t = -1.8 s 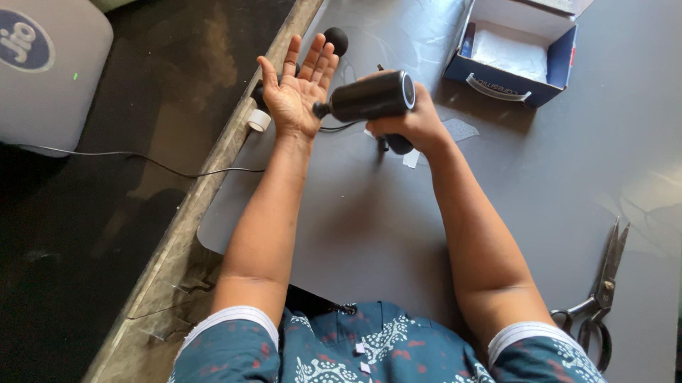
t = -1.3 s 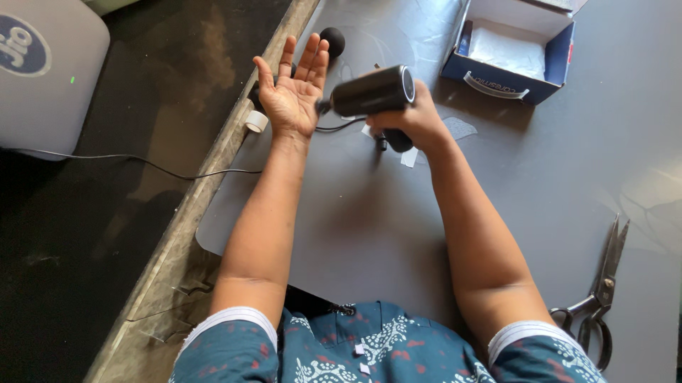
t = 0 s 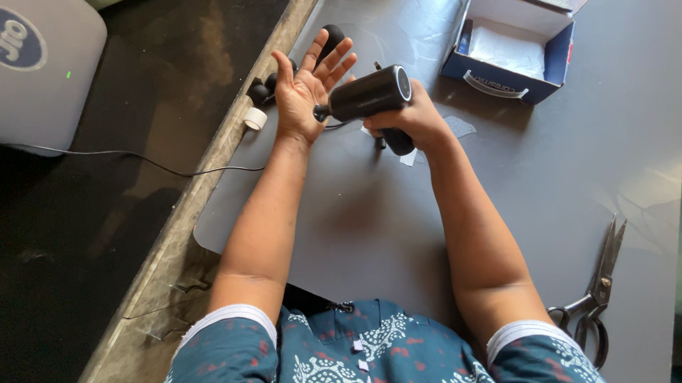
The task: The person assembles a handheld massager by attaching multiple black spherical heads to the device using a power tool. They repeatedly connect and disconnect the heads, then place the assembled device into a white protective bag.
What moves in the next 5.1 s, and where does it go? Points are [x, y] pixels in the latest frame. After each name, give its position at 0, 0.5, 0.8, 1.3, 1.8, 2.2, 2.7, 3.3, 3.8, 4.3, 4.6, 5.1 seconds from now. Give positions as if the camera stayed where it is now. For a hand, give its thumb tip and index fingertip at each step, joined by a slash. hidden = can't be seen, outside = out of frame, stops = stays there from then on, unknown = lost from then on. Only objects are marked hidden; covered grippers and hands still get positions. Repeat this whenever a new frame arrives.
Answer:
black massage gun: [371, 98] [358, 100] [363, 89] [397, 70] [362, 97] [370, 84] [363, 98] [369, 103] [371, 93] [378, 83] [387, 76] [378, 86]
left hand: [271, 52]/[326, 30] [288, 52]/[325, 42] [307, 52]/[338, 45] [301, 51]/[347, 46] [264, 50]/[322, 32] [282, 55]/[339, 43] [274, 56]/[327, 36] [280, 52]/[331, 38] [284, 56]/[337, 43] [301, 56]/[342, 47] [310, 60]/[347, 49] [322, 61]/[353, 54]
right hand: [369, 124]/[365, 103] [352, 130]/[348, 85] [354, 116]/[355, 80] [382, 83]/[385, 69] [357, 121]/[354, 101] [357, 107]/[362, 82] [356, 125]/[355, 99] [366, 129]/[363, 105] [363, 119]/[363, 91] [363, 106]/[374, 66] [367, 91]/[387, 53] [388, 75]/[375, 43]

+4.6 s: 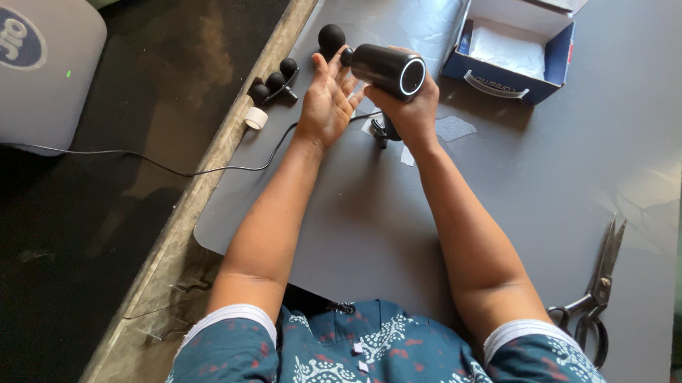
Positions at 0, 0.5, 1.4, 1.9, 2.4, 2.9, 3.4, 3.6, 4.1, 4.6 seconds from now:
black massage gun: [387, 74] [378, 85] [417, 60] [435, 54] [410, 59] [418, 53] [425, 51] [422, 55] [406, 59] [404, 59]
long black charging cable: [189, 174] [189, 174] [189, 174] [187, 188] [190, 188] [194, 191] [192, 203] [194, 204] [201, 199] [201, 198]
left hand: [310, 58]/[347, 47] [321, 59]/[352, 53] [372, 110]/[365, 106] [359, 113]/[358, 109] [387, 105]/[376, 92] [385, 112]/[381, 105] [338, 104]/[334, 87] [342, 89]/[340, 86] [386, 83]/[384, 69] [386, 89]/[387, 80]
right hand: [366, 89]/[387, 52] [387, 74]/[375, 42] [448, 52]/[438, 15] [466, 46]/[458, 11] [423, 56]/[426, 11] [471, 42]/[435, 9] [471, 51]/[442, 13] [393, 86]/[449, 16] [386, 84]/[431, 20] [388, 81]/[426, 22]

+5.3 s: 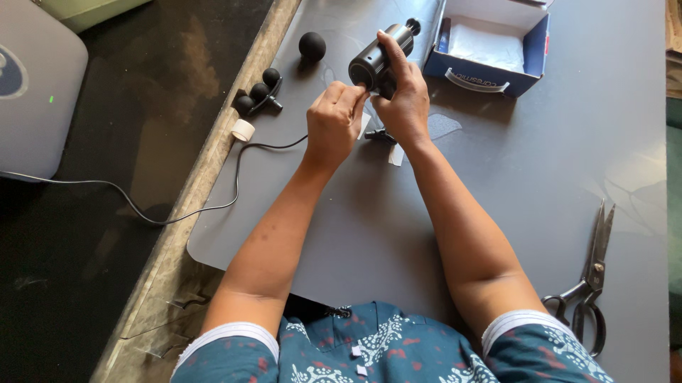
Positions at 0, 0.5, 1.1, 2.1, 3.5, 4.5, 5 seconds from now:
black massage gun: [383, 62] [380, 64] [394, 66] [426, 51] [406, 72] [400, 80] [398, 81]
long black charging cable: [186, 216] [187, 216] [213, 181] [226, 149] [215, 158] [229, 161] [236, 156]
black triple-ball massage head: [259, 93] [259, 93] [259, 93] [259, 93] [274, 98] [300, 82] [300, 82]
small black forked massage head: [377, 135] [377, 135] [377, 135] hidden [338, 105] [353, 101] [353, 101]
left hand: [366, 94]/[362, 88] [370, 93]/[365, 91] [324, 70]/[324, 53] [388, 127]/[390, 124] [334, 98]/[310, 75] [350, 69]/[349, 70] [350, 66]/[344, 87]
right hand: [377, 97]/[385, 32] [374, 93]/[384, 35] [403, 73]/[382, 64] [427, 55]/[416, 46] [423, 73]/[395, 67] [410, 83]/[393, 75] [405, 86]/[394, 79]

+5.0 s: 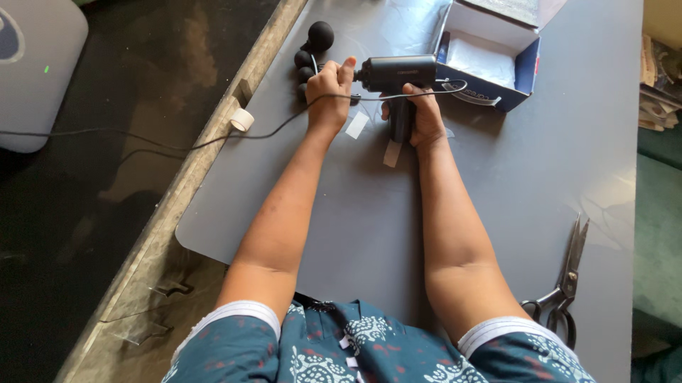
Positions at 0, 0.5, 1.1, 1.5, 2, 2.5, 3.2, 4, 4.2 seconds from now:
long black charging cable: [229, 136] [229, 136] [228, 145] [220, 142] [218, 147] [226, 144] [228, 140] [227, 149] [228, 148]
left hand: [353, 58]/[345, 79] [349, 67]/[348, 51] [337, 56]/[337, 91] [346, 72]/[349, 59] [342, 55]/[337, 57] [341, 71]/[345, 57] [344, 55]/[339, 53] [336, 60]/[344, 62] [335, 58]/[336, 64]

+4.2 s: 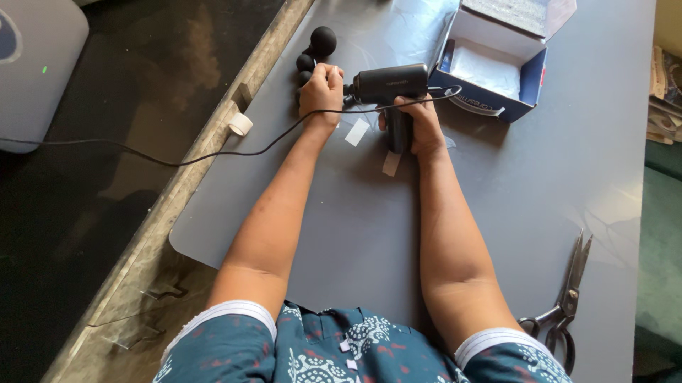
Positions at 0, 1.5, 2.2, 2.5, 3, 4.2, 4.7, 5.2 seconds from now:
black massage gun: [392, 89] [403, 85] [403, 85] [402, 86] [403, 94] stops
left hand: [336, 65]/[337, 72] [356, 88]/[354, 71] [354, 79]/[351, 68] [346, 86]/[352, 68] [351, 78]/[347, 98] [350, 74]/[351, 71] [362, 94]/[359, 77] [355, 74]/[348, 72]
right hand: [398, 99]/[390, 89] [409, 92]/[395, 84] [411, 91]/[397, 83] [407, 93]/[392, 83] [408, 104]/[398, 97] [409, 98]/[400, 91] [414, 95]/[403, 92] [405, 102]/[399, 92]

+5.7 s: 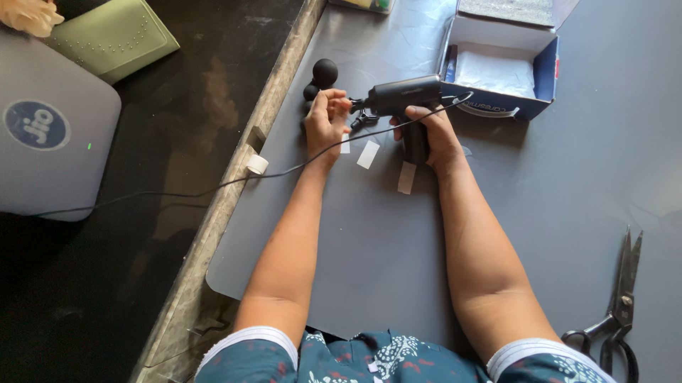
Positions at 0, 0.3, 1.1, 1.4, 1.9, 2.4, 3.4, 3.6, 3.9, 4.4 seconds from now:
left hand: [348, 102]/[343, 96] [360, 107]/[358, 96] [363, 111]/[358, 97] [359, 106]/[360, 102] [354, 105]/[355, 103] [362, 112]/[357, 103] [361, 106]/[356, 92] [359, 102]/[356, 93] [349, 96]/[354, 102] [357, 100]/[357, 92]
right hand: [410, 108]/[401, 102] [408, 110]/[398, 102] [411, 106]/[400, 105] [405, 113]/[399, 109] [402, 118]/[394, 115] [408, 109]/[398, 106] [412, 104]/[402, 108] [409, 110]/[400, 107] [405, 118]/[398, 112] [410, 107]/[401, 102]

